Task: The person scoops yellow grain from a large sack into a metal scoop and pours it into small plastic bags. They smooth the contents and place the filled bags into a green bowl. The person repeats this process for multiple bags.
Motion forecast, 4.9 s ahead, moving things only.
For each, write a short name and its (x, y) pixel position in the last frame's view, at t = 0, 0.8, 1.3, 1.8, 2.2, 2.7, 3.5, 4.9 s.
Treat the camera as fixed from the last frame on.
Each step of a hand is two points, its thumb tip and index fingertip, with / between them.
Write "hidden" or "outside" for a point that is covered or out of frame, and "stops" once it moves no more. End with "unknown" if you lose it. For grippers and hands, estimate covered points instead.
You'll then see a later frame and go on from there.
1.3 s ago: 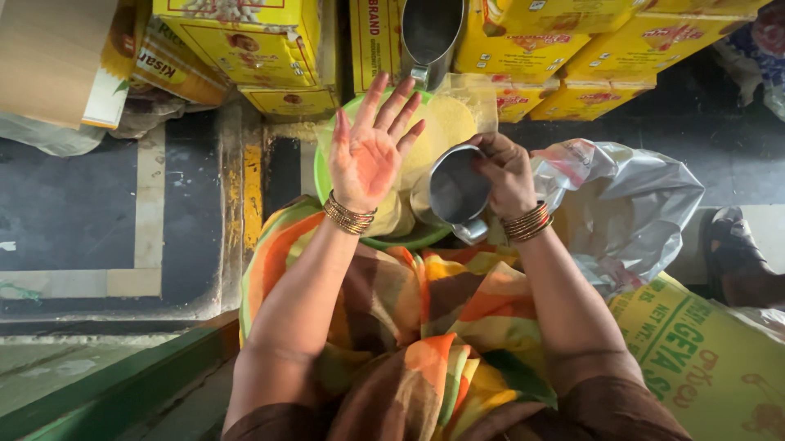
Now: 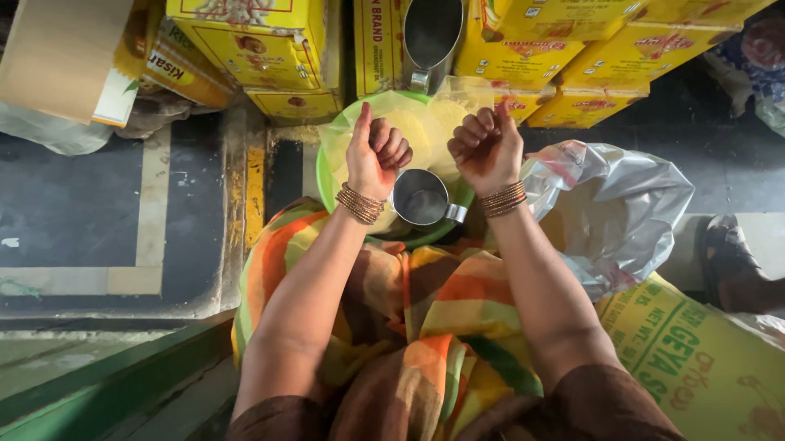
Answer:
left hand: (362, 104)/(372, 148) (370, 152)/(368, 148) (363, 162)/(365, 151) (377, 190)/(360, 193) (359, 166)/(351, 170) (350, 214)/(348, 193) (345, 223)/(350, 216) (357, 220)/(350, 217)
right hand: (506, 99)/(492, 129) (445, 144)/(440, 128) (487, 136)/(508, 101) (473, 155)/(482, 133) (452, 154)/(457, 137) (447, 157)/(452, 146) (444, 157)/(448, 149) (443, 157)/(449, 152)

